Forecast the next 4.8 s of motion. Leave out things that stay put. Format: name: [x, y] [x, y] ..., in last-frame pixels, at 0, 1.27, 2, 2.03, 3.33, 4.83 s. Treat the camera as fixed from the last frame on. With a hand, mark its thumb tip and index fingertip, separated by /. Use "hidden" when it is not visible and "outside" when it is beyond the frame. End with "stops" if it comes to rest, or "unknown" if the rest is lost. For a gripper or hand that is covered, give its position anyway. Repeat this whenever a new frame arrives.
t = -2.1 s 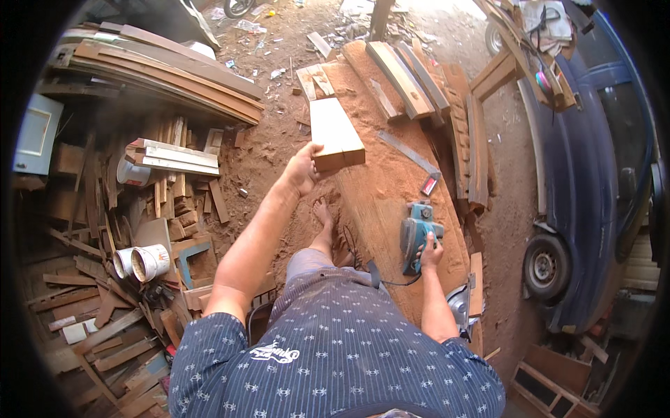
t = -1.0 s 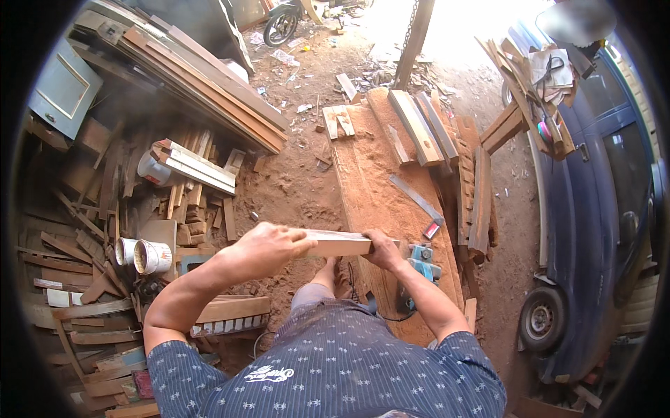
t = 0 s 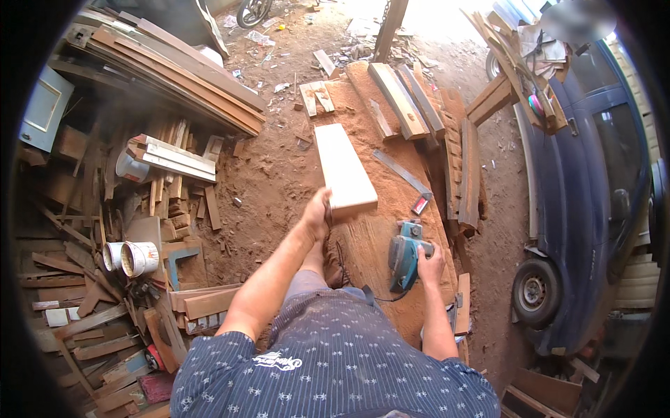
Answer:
short wooden plank: [342, 169] [333, 166] [329, 154] stops
teal electric hand planer: [408, 256] [394, 257] [330, 196] [328, 193] [316, 133] [319, 114]
left hand: [328, 184]/[346, 192] [334, 213]/[328, 210] [315, 246]/[312, 246] [319, 244]/[316, 244] [326, 225]/[319, 220] [279, 246]/[269, 246]
right hand: [418, 245]/[430, 242] [411, 265]/[404, 272] [355, 203]/[354, 216] [354, 200]/[353, 213] [342, 142]/[339, 154] [334, 119]/[333, 132]

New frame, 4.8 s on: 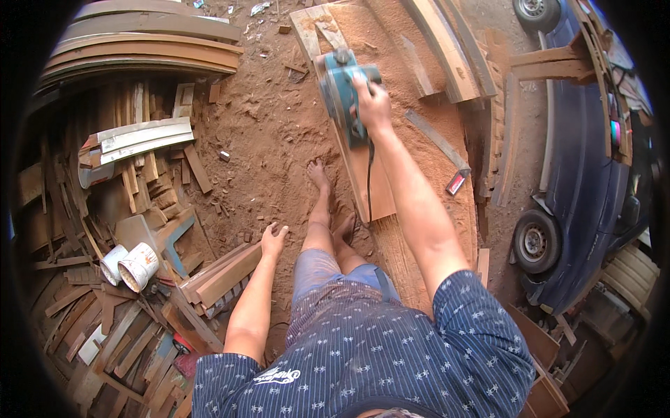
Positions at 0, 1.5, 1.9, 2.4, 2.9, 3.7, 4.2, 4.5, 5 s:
short wooden plank: [362, 157] [362, 157] [362, 157] [367, 141] [371, 175] hidden hidden hidden hidden
teal electric hand planer: [345, 94] [354, 64] [409, 188] [419, 263] [445, 258] stops
metal try square with red-labelled handle: [444, 146] [444, 146] [444, 146] [444, 146] [444, 146] [440, 146] [321, 71] [314, 71] [347, 59]
left hand: [287, 227]/[275, 223] [283, 227]/[271, 224] [314, 198]/[300, 190] [349, 172]/[343, 184] [323, 216]/[310, 211] [323, 185]/[278, 149] [346, 137]/[300, 113] [340, 136]/[290, 114] [291, 137]/[271, 112]
right hand: [356, 77]/[353, 91] [359, 46]/[356, 65] [397, 163]/[389, 170] [414, 250]/[405, 247] [455, 245]/[453, 245] [435, 176]/[437, 181] [360, 133]/[354, 125] [351, 134]/[346, 126] [371, 100]/[371, 96]

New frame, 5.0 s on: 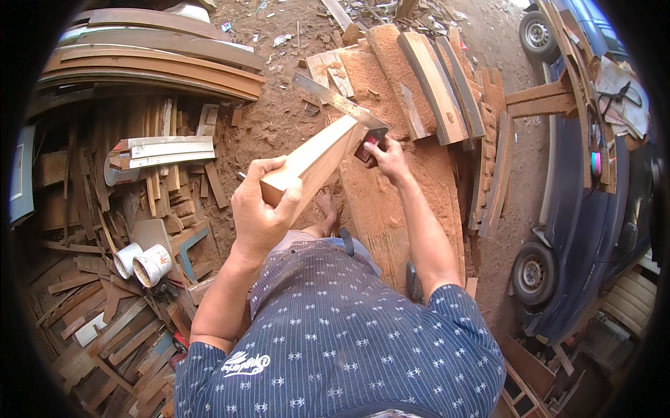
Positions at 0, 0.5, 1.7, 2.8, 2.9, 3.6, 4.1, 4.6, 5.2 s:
short wooden plank: [314, 159] [295, 153] [285, 155] [290, 170] [291, 175] [287, 184] [299, 177] [293, 169] [267, 133]
metal try square with red-labelled handle: [349, 108] [333, 110] [360, 93] [329, 112] [331, 112] [323, 122] [308, 130] [326, 112] [335, 109]
left hand: [295, 182]/[283, 163] [289, 189]/[275, 168] [257, 183]/[257, 173] [269, 132]/[295, 134] [278, 135]/[296, 135] [278, 141]/[301, 139] [290, 128]/[303, 129] [282, 134]/[302, 133] [211, 132]/[252, 130]
right hand: [366, 145]/[367, 141] [355, 140]/[354, 135] [370, 125]/[372, 124] [348, 150]/[348, 154] [352, 149]/[351, 152] [353, 167]/[350, 168] [356, 194]/[349, 190] [368, 172]/[365, 170] [352, 136]/[352, 136]

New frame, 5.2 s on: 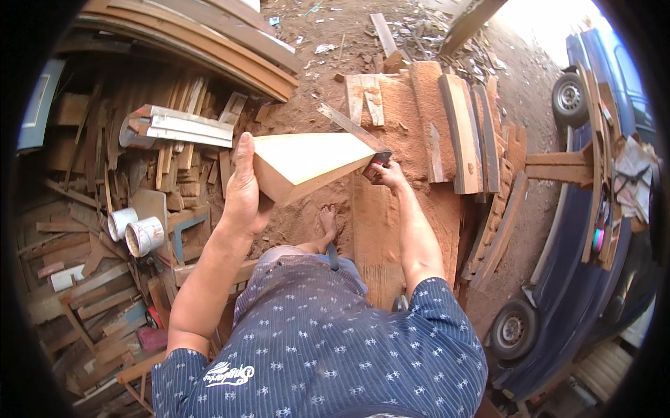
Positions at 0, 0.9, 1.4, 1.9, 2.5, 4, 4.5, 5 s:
short wooden plank: [309, 162] [303, 162] [371, 140] [365, 197] [376, 182] [372, 203] [376, 196] [376, 195]
teal electric hand planer: [401, 303] [401, 303] [401, 303] [401, 303] [405, 320] [407, 322] [397, 343] [387, 335]
metal try square with red-labelled handle: [362, 134] [412, 134] [403, 152] stops
left hand: [243, 134]/[282, 140] [247, 133]/[285, 142] [329, 161]/[325, 155] [367, 291]/[356, 238] [392, 226]/[372, 189] [367, 270]/[359, 244] [376, 267]/[363, 235] [364, 263]/[363, 236]
right hand: [372, 164]/[372, 164] [400, 174]/[429, 163] [363, 190]/[375, 177] [363, 190]/[377, 194] [414, 291]/[427, 286] [409, 319]/[413, 318] [404, 340]/[403, 340] [405, 341]/[397, 338]

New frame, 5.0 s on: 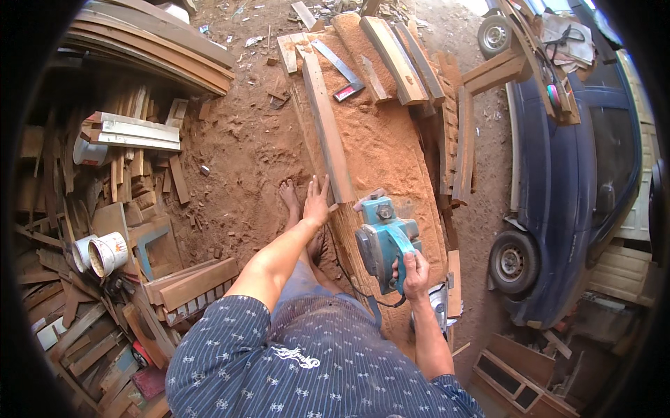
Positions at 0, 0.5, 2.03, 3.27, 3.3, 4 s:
short wooden plank: [328, 125] [328, 125] [323, 129] [320, 111] stops
teal electric hand planer: [385, 240] [341, 208] [296, 45] [330, 130] [332, 133] [360, 219]
left hand: [336, 207]/[326, 175] [337, 206]/[331, 179] [357, 207]/[334, 191] [328, 227]/[316, 222] [323, 228]/[311, 224] [312, 188]/[294, 179]
right hand: [409, 252]/[399, 259] [380, 223]/[373, 232] [324, 28]/[320, 47] [357, 134]/[351, 147] [359, 141]/[353, 153] [376, 223]/[369, 228]

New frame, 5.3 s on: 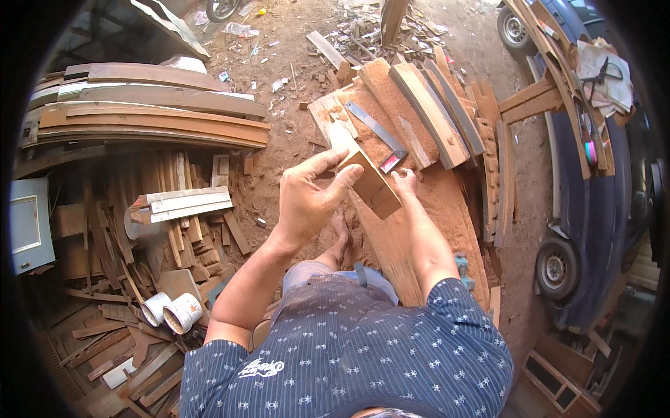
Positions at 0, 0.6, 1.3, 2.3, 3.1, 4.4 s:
short wooden plank: [362, 173] [350, 167] [312, 162] [305, 162] [296, 165] [299, 168]
metal try square with red-labelled handle: [382, 133] [362, 125] [106, 93] [265, 81] [260, 73] [320, 85]
left hand: [357, 172]/[346, 152] [336, 162]/[329, 146] [301, 187]/[282, 161] [300, 174]/[280, 153] [286, 177]/[271, 154] [282, 190]/[262, 164]
right hand: [391, 171]/[400, 170] [379, 165]/[385, 168] [375, 165]/[377, 166] [338, 153]/[338, 152] [337, 150]/[338, 148] [349, 143]/[351, 144]

